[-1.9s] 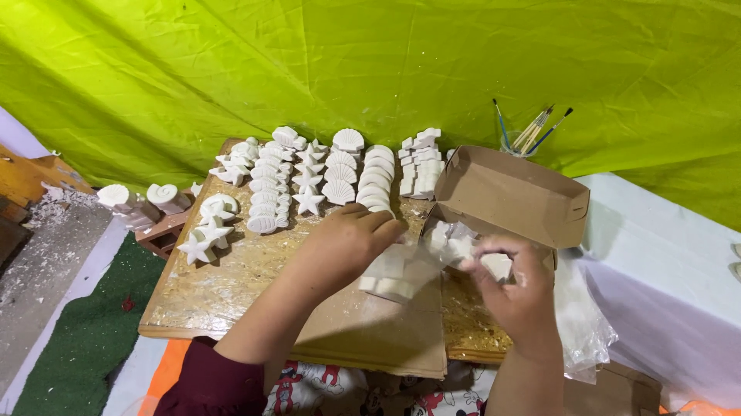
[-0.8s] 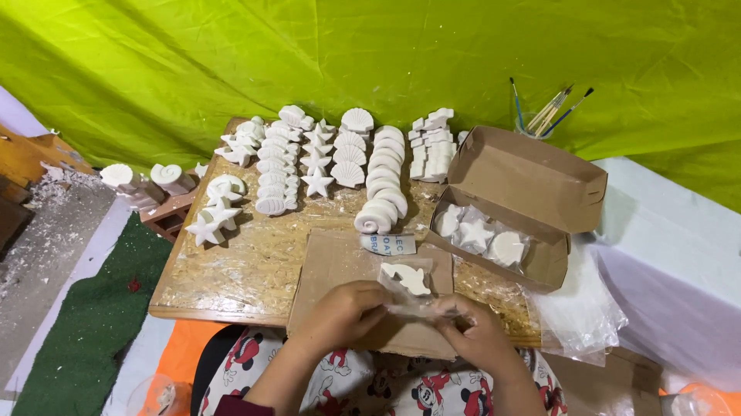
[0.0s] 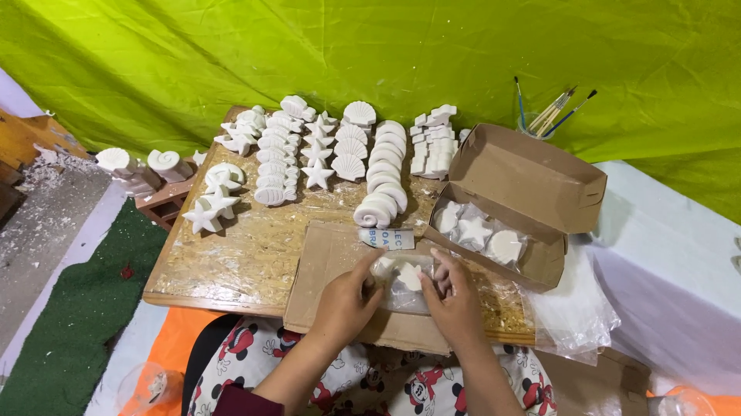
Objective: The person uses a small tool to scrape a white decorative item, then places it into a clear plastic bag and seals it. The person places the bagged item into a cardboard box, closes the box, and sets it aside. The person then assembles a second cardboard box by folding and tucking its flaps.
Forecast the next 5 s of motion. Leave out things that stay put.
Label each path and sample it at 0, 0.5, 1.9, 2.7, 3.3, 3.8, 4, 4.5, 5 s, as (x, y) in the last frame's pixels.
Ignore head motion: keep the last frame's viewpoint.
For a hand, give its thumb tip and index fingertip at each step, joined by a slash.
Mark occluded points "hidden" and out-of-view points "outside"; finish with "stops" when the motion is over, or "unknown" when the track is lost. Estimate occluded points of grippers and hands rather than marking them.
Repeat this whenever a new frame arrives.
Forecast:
white plaster dolphin figure: (403, 274) (403, 275) (400, 283) (392, 289) (418, 287) (441, 280) (555, 249) (551, 251) (558, 251)
small clear plastic bag: (404, 287) (404, 288) (399, 289) (389, 292) (411, 291) (430, 281) (544, 250) stops
left hand: (380, 290)/(383, 248) (389, 311)/(393, 279) (377, 289)/(375, 287) (365, 279)/(366, 277) (401, 304)/(400, 283) (398, 296)/(399, 291) (401, 293)/(403, 292) (404, 294)/(401, 293) (405, 296)/(406, 287)
right hand: (423, 281)/(433, 249) (416, 317)/(407, 290) (421, 293)/(419, 279) (407, 312)/(399, 283) (422, 303)/(425, 286) (439, 294)/(443, 276) (547, 264)/(579, 232) (543, 256)/(536, 242) (548, 243)/(551, 231)

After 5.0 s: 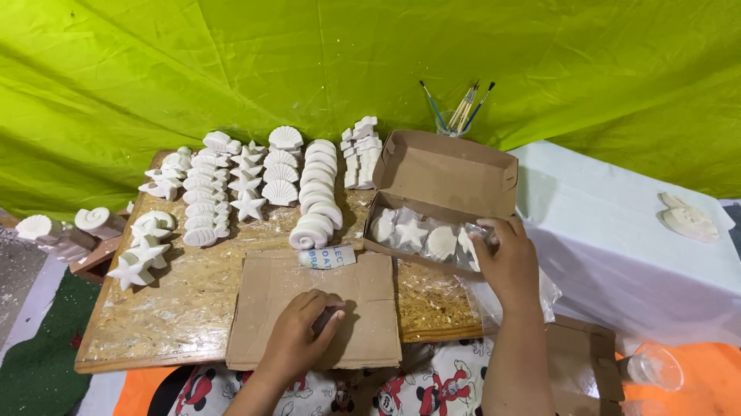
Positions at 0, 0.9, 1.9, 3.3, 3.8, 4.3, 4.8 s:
brown cardboard box with lid: (439, 203) (441, 207) (435, 230) stops
left hand: (341, 315)/(342, 306) (388, 202)/(370, 168) (363, 220)/(374, 175) (359, 252)/(385, 204) (382, 248)/(387, 221) (385, 252)/(385, 226) (388, 260)/(395, 206)
right hand: (474, 236)/(477, 224) (515, 209)/(519, 201) (511, 255)/(503, 215) (491, 282)/(495, 242) (471, 288)/(481, 258) (459, 273)/(478, 265) (456, 269)/(489, 245)

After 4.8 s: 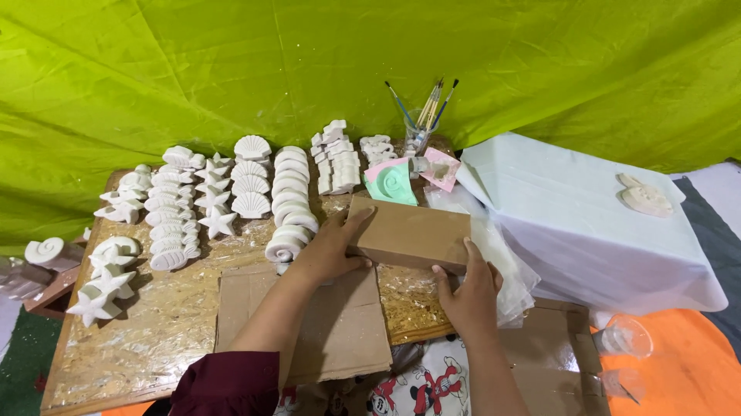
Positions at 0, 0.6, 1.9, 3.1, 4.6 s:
brown cardboard box with lid: (409, 235) (417, 235) (590, 170) (561, 145) (593, 157)
left hand: (368, 265)/(371, 210) (379, 258)/(377, 207) (360, 205)/(386, 212) (365, 211)/(390, 221) (410, 287)/(418, 270)
right hand: (435, 267)/(465, 240) (465, 265)/(477, 248) (657, 193)/(672, 185) (617, 151)/(598, 168) (555, 355)/(550, 351)

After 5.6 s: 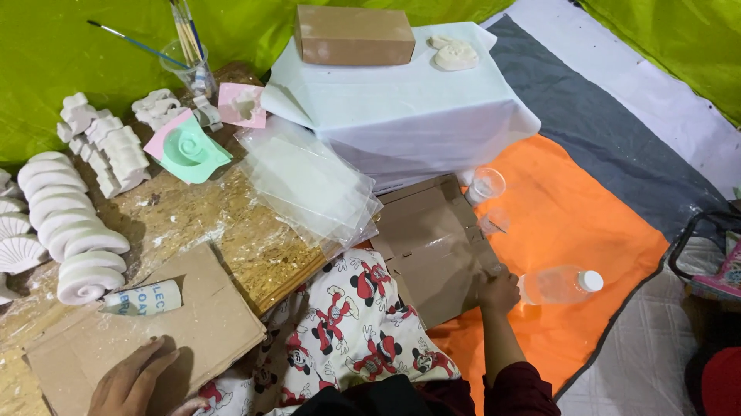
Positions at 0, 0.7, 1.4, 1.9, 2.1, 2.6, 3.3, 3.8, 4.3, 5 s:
flat brown cardboard box blank: (431, 248) (432, 256) (440, 255) (490, 278) (434, 276) (79, 368) (40, 372) outside outside outside
left hand: (205, 402)/(177, 348) (203, 401)/(176, 355) (209, 397)/(177, 358) (218, 412)/(191, 367) outside/(192, 376) outside/(70, 347) (60, 385)/(12, 361) (8, 414)/outside (13, 415)/outside outside
right hand: (484, 272)/(500, 268) (506, 266)/(511, 282) (483, 260)/(477, 259) (567, 272)/(575, 265) (522, 287)/(550, 275) (305, 280)/(336, 241) (230, 280)/(274, 239) (221, 284)/(231, 238) (240, 264)/(241, 267) (230, 283)/(233, 272)

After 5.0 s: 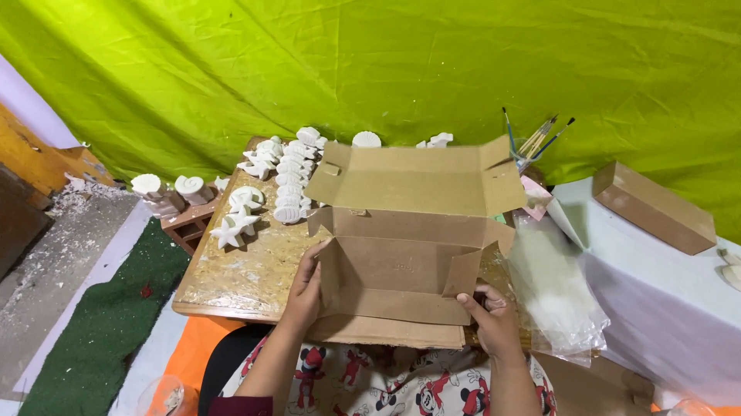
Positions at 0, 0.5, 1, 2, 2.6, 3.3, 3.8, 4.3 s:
flat brown cardboard box blank: (405, 237) (408, 234) (415, 233) (414, 237) (447, 181) (430, 209) (417, 207) (423, 218)
left hand: (321, 265)/(328, 243) (335, 267)/(337, 251) (351, 252)/(352, 253) (346, 253)/(348, 251) (364, 192)/(374, 187) (349, 217)/(366, 209) (341, 203)/(350, 221) (330, 218)/(337, 227)
right hand: (461, 295)/(464, 290) (460, 294)/(466, 297) (466, 293)/(471, 298) (506, 304)/(528, 284) (546, 261)/(504, 244) (479, 254)/(486, 244) (476, 248)/(476, 236) (490, 243)/(491, 266)

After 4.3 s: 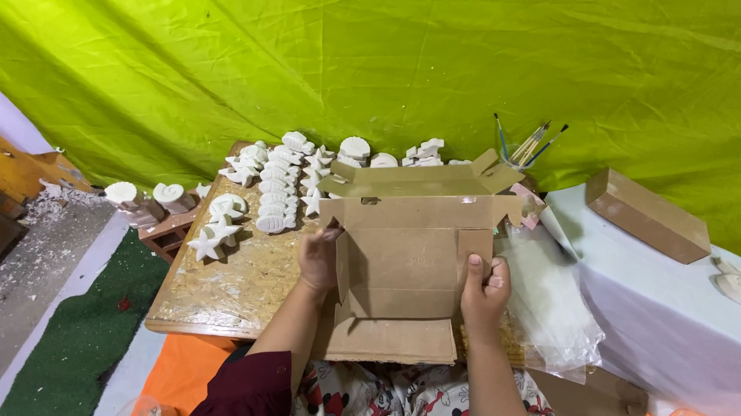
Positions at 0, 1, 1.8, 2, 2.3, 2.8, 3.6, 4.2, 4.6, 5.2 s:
flat brown cardboard box blank: (411, 229) (411, 223) (435, 219) (431, 220) (433, 235) (428, 212) (411, 229) (411, 233) (411, 236) (409, 240)
left hand: (315, 228)/(322, 238) (343, 219)/(349, 214) (357, 223)/(371, 230) (351, 224)/(361, 231) (354, 226)/(361, 237) (349, 225)/(369, 231) (341, 217)/(348, 222) (337, 218)/(321, 193) (342, 216)/(336, 186) (327, 208)/(333, 190)
right hand: (480, 256)/(482, 280) (473, 260)/(478, 282) (486, 268)/(482, 286) (482, 264)/(478, 281) (559, 250)/(506, 231) (497, 197)/(497, 209) (484, 210)/(481, 236) (463, 218)/(467, 235) (473, 215)/(508, 190) (501, 232)/(496, 185)

